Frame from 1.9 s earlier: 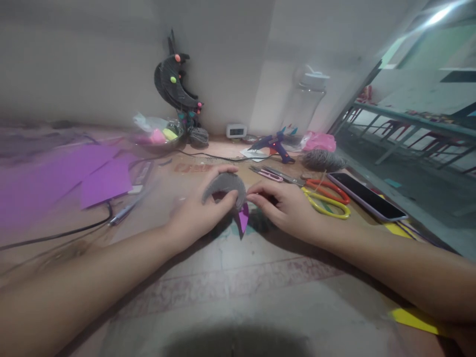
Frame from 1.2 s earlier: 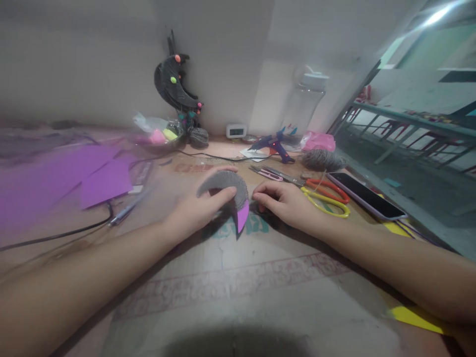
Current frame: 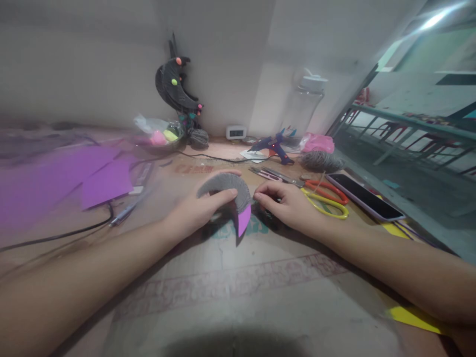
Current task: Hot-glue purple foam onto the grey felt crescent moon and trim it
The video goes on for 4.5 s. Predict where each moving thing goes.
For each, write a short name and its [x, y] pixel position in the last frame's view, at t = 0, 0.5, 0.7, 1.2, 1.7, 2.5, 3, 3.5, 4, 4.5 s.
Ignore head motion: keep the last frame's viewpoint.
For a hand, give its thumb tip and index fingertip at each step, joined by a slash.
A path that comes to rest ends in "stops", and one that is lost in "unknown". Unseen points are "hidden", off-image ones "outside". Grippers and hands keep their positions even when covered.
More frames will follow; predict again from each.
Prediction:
grey yarn-wrapped crescent moon with purple tip: [236, 185] [236, 185] [238, 182] [238, 180] [239, 181] [239, 181] [234, 177] stops
grey yarn strand: [254, 198] [259, 200] [254, 200] [247, 207] [249, 206] [251, 203] [254, 201] [253, 200] [253, 196] [253, 195]
left hand: [237, 190]/[239, 176] [238, 188]/[240, 181] [240, 186]/[242, 186] [239, 183]/[240, 186] [242, 186]/[243, 188] [240, 187]/[238, 194] [237, 181]/[233, 194] stops
right hand: [255, 196]/[255, 204] [261, 187]/[258, 179] [251, 197]/[245, 187] [243, 210]/[239, 206] [245, 207]/[247, 211] [247, 202]/[249, 212] [262, 181]/[257, 180] [258, 187]/[262, 198] [254, 194]/[260, 199] [260, 190]/[260, 186]

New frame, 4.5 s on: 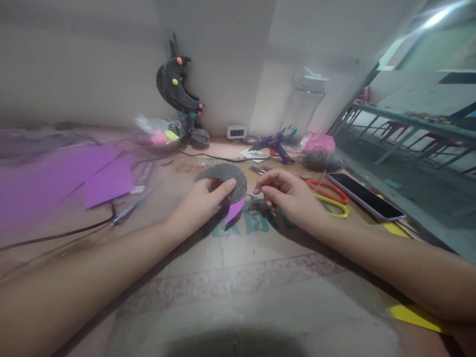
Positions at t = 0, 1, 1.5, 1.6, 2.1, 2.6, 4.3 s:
grey yarn-wrapped crescent moon with purple tip: [234, 176] [236, 177] [240, 178] [242, 178] [247, 174] [234, 177] [235, 182]
small pink thread snips: [259, 171] [259, 171] [259, 171] [259, 171] [259, 171] hidden [254, 206]
left hand: [237, 180]/[234, 192] [239, 182]/[237, 192] [243, 186]/[238, 198] [245, 188]/[237, 201] [245, 192]/[238, 205] [233, 182]/[232, 199] [235, 190]/[232, 200]
right hand: [260, 189]/[261, 186] [257, 190]/[255, 200] [248, 201]/[249, 208] [249, 199]/[251, 206] [253, 194]/[257, 201] [263, 180]/[253, 179] [254, 213]/[255, 202]

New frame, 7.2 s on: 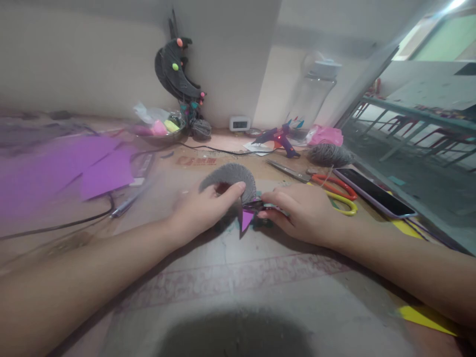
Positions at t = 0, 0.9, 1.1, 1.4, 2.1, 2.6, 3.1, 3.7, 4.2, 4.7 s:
grey yarn-wrapped crescent moon with purple tip: [242, 177] [238, 174] [238, 172] [243, 172] [247, 176] [250, 180] [227, 158] [217, 152] [223, 156] [225, 158]
small pink thread snips: [260, 204] [278, 168] [264, 161] [259, 165] stops
grey yarn strand: hidden hidden hidden hidden hidden hidden [267, 174] [265, 181] [269, 204] [269, 204]
left hand: [243, 183]/[240, 196] [241, 177]/[239, 194] [239, 173]/[239, 191] [244, 175]/[240, 194] [249, 182]/[242, 200] [248, 180]/[246, 201] [228, 164]/[231, 175] [221, 158]/[222, 168] [228, 163]/[229, 172] [230, 166]/[229, 175]
right hand: [261, 210]/[265, 205] [272, 182]/[269, 170] [273, 169]/[265, 154] [265, 178]/[255, 180] [259, 184]/[265, 195] [259, 194]/[251, 199] [292, 144]/[289, 138] [283, 181]/[280, 186] [292, 155]/[292, 138] [278, 144]/[281, 141]

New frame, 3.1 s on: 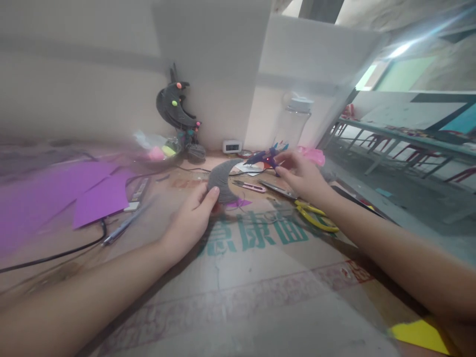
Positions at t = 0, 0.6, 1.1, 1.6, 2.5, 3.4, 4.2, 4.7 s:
grey yarn-wrapped crescent moon with purple tip: [219, 181] [210, 177] [216, 180] [218, 182] [220, 189] stops
blue hot glue gun: [265, 159] [265, 159] [265, 159] [266, 156] [274, 213] [272, 218] stops
grey yarn strand: [257, 195] [254, 203] [261, 223] stops
left hand: [220, 188]/[224, 197] [214, 182]/[215, 191] [221, 186]/[221, 194] [223, 189]/[222, 197] [225, 193]/[215, 203] stops
right hand: [278, 167]/[275, 161] [272, 202]/[270, 205] [280, 175]/[279, 160] [267, 165]/[270, 162] [268, 225]/[274, 222] [265, 228]/[274, 226] stops

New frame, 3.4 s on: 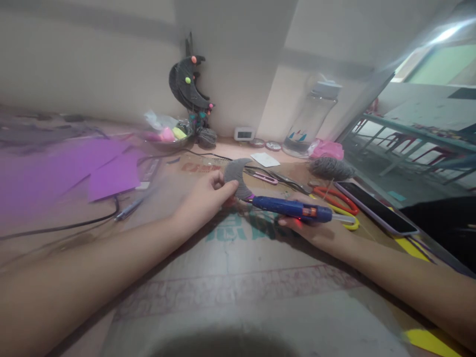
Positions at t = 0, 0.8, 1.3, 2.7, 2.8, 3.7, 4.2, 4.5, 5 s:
grey yarn-wrapped crescent moon with purple tip: [235, 177] [235, 176] [235, 176] [234, 176] [234, 175] [235, 174] [235, 172] [235, 165] [230, 167]
blue hot glue gun: [290, 208] [290, 208] [292, 208] [296, 202] [297, 202] [280, 145] [270, 141] [271, 145] [275, 145]
grey yarn strand: [277, 213] [277, 213] [277, 213] [277, 213] [277, 213] [277, 213] [277, 213] [277, 213] [240, 202]
left hand: [240, 183]/[230, 190] [239, 183]/[231, 191] [239, 183]/[230, 192] [239, 182]/[231, 189] [240, 182]/[232, 189] [239, 179]/[230, 189] [241, 179]/[229, 189] [243, 176]/[231, 186] [240, 176]/[232, 180]
right hand: [276, 219]/[286, 218] [277, 219]/[287, 219] [278, 218]/[290, 219] [284, 211]/[296, 214] [284, 209]/[294, 213] [272, 148]/[272, 160] [267, 146]/[268, 148] [278, 147]/[279, 145] [236, 235]/[233, 217]

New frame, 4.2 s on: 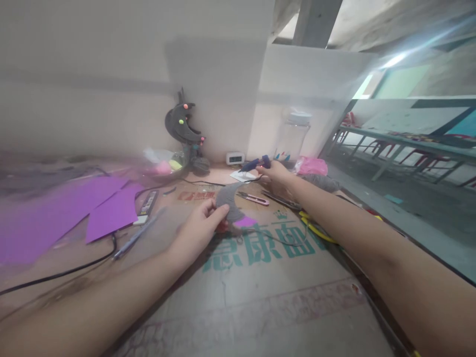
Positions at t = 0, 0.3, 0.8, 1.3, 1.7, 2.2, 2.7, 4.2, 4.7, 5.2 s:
grey yarn-wrapped crescent moon with purple tip: [227, 200] [226, 194] [222, 196] [231, 210] [233, 205] [231, 198] [229, 197] [221, 192] [219, 191] [224, 192]
grey yarn strand: [268, 235] [268, 235] [232, 230] [253, 226] [263, 212] [265, 208] [266, 214] [263, 215] [276, 207] hidden
left hand: [233, 207]/[222, 217] [234, 204]/[225, 214] [231, 204]/[225, 207] [238, 215]/[239, 214] [246, 228]/[235, 217] [234, 217]/[236, 216] [229, 213]/[233, 214] [225, 207]/[227, 206] [220, 204]/[222, 202] [225, 208]/[228, 207]
right hand: [257, 169]/[258, 170] [266, 170]/[267, 167] [233, 263]/[229, 245] [259, 226]/[253, 231] [283, 203]/[277, 209] [277, 203]/[274, 211] [269, 220]/[273, 217] [272, 221]/[279, 225] [308, 201]/[301, 198] [258, 232]/[252, 199]

